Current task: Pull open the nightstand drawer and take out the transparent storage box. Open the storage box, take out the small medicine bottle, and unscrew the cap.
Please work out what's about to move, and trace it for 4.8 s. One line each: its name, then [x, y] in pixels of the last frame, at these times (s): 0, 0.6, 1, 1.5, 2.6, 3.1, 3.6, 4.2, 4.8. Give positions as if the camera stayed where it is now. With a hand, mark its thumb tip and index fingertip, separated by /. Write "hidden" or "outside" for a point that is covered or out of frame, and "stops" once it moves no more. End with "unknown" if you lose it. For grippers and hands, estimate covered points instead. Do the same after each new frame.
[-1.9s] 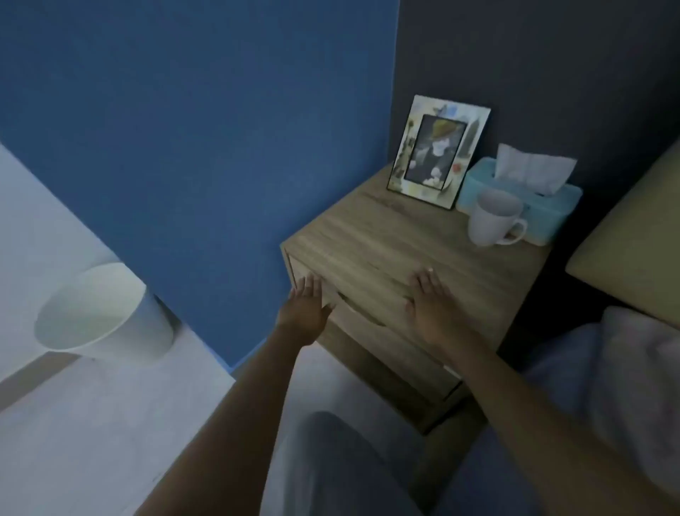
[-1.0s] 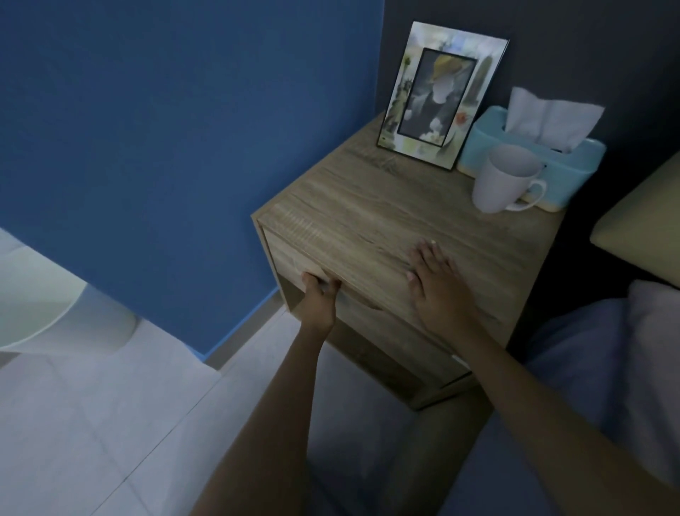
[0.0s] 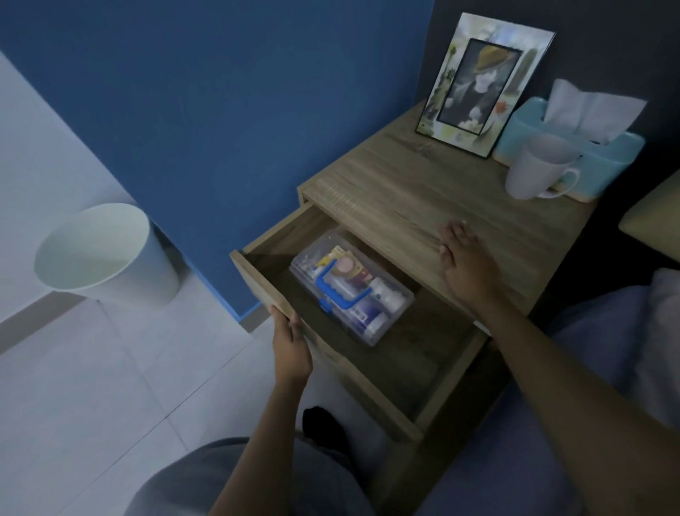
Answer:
wooden nightstand drawer: [351, 328] [362, 271] stops
transparent storage box with blue handle: [351, 288] [351, 288] [353, 283] [344, 280] [412, 177] [419, 168] [416, 168] [417, 164] [418, 161]
left hand: [293, 310]/[277, 297] [314, 239]/[307, 233] [322, 235]/[315, 254] [314, 225]/[310, 248] [358, 147]/[353, 175] [366, 144]/[351, 147] [421, 167]/[426, 206] [374, 189]/[372, 189] [356, 162]/[351, 160]
right hand: [445, 245]/[447, 225] [394, 292]/[394, 269] [383, 303]/[414, 284] [384, 299]/[390, 290] [472, 137]/[458, 151] [472, 140]/[457, 159] [473, 139]/[458, 159] [494, 133]/[466, 151] [504, 87]/[477, 98]

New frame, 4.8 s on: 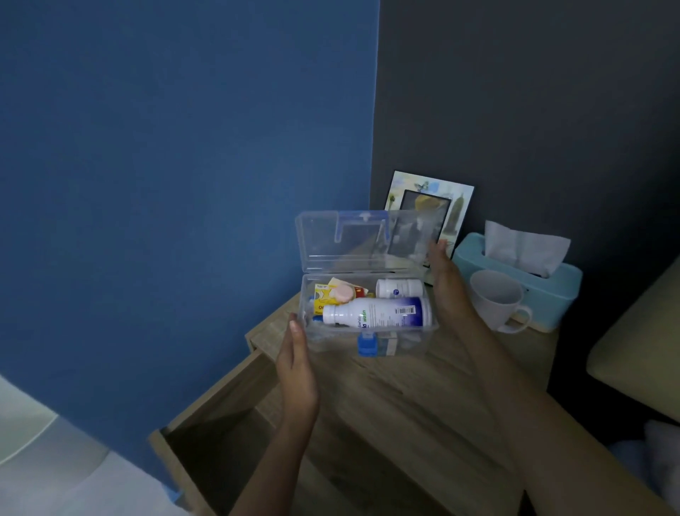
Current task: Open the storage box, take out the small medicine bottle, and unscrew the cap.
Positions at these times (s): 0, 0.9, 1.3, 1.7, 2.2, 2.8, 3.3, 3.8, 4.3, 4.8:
small clear medicine bottle: hidden hidden hidden [394, 342] [426, 413] [428, 416] [427, 415] [425, 414] [426, 412] [427, 419]
pink round bottle cap: [341, 293] [343, 290] [365, 310] [391, 335] [420, 407] [422, 412] [422, 412] [420, 413] [419, 409] [421, 417]
left hand: [295, 324]/[296, 311] [335, 278]/[322, 268] [358, 290]/[343, 286] [389, 335]/[392, 323] [419, 406]/[427, 402] [422, 406]/[433, 411] [422, 409]/[430, 409] [419, 408]/[427, 398] [420, 404]/[426, 408] [420, 402]/[424, 407]
right hand: [436, 240]/[416, 244] [431, 293]/[410, 296] [436, 304]/[415, 316] [430, 335]/[414, 319] [429, 407]/[421, 383] [432, 414]/[420, 391] [431, 413]/[421, 390] [431, 413]/[418, 390] [430, 415]/[421, 388] [431, 419]/[422, 393]

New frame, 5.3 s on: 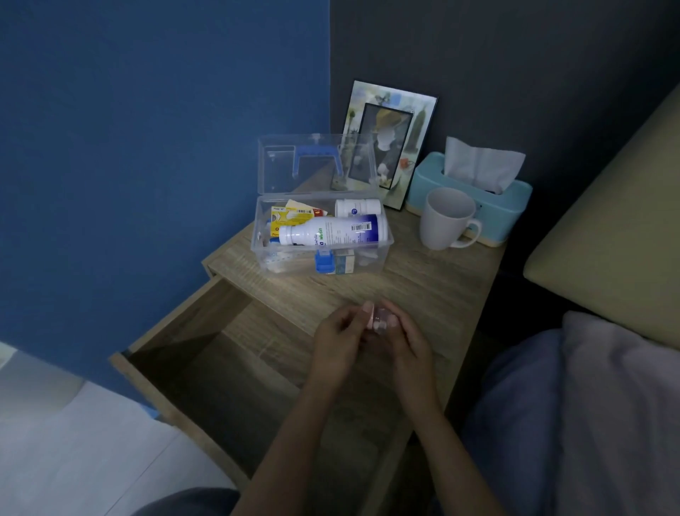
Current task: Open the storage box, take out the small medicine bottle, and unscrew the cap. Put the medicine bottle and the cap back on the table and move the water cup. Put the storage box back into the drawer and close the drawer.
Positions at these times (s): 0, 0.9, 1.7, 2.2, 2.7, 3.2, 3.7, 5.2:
small clear medicine bottle: [381, 320] [400, 322] [400, 329] stops
white mug: [447, 218] [447, 218] [447, 218] [447, 218] [448, 219] [446, 221] [443, 272] [447, 277]
left hand: [369, 306]/[379, 317] [379, 327]/[373, 305] [380, 333]/[374, 301] [361, 328]/[355, 291] [355, 325]/[353, 293] [355, 326]/[351, 294] [355, 326]/[351, 292] [264, 218]/[245, 213]
right hand: [387, 318]/[379, 299] [396, 324]/[400, 318] [395, 340]/[398, 312] [404, 343]/[403, 307] [468, 212]/[481, 205] [481, 220]/[465, 235] [487, 273]/[469, 291] [404, 123]/[377, 148]

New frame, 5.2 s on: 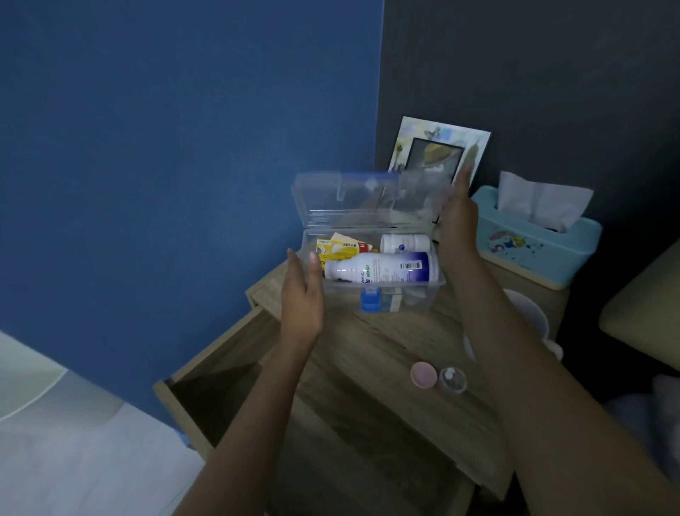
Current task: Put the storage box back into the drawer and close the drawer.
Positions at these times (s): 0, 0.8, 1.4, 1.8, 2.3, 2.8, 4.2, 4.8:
transparent storage box with blue handle: [370, 264] [370, 265] [369, 264] [370, 264] [370, 264] [350, 277] [303, 415] [301, 423]
left hand: [313, 254]/[292, 247] [326, 266]/[301, 265] [371, 280]/[373, 303] [375, 280]/[388, 304] [316, 223]/[309, 233] [288, 232]/[287, 259] [272, 353]/[277, 359] [255, 352]/[259, 357]
right hand: [461, 161]/[429, 185] [422, 246]/[416, 250] [423, 247]/[417, 251] [424, 248]/[418, 251] [429, 222]/[428, 238] [422, 246]/[404, 261] [353, 431]/[352, 425] [333, 446]/[340, 425]

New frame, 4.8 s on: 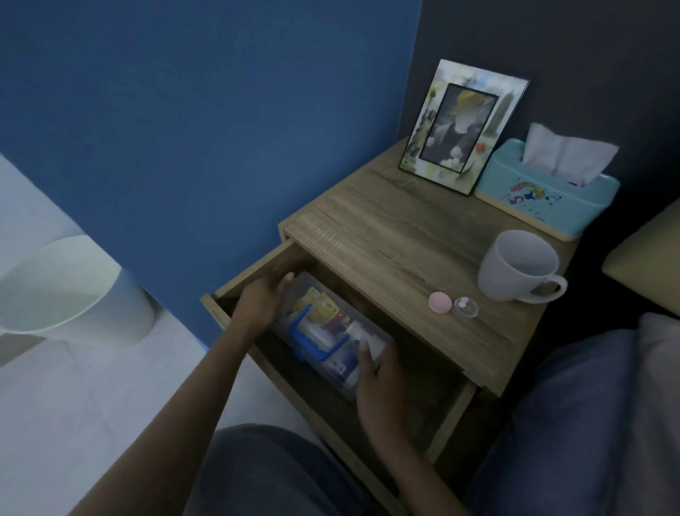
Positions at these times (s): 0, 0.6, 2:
wooden nightstand drawer: [335, 378] [349, 374] [355, 315]
left hand: [291, 274]/[292, 280] [272, 294]/[236, 288] [297, 228]/[299, 238]
right hand: [365, 344]/[366, 334] [353, 303]/[382, 268] [354, 303]/[379, 275]

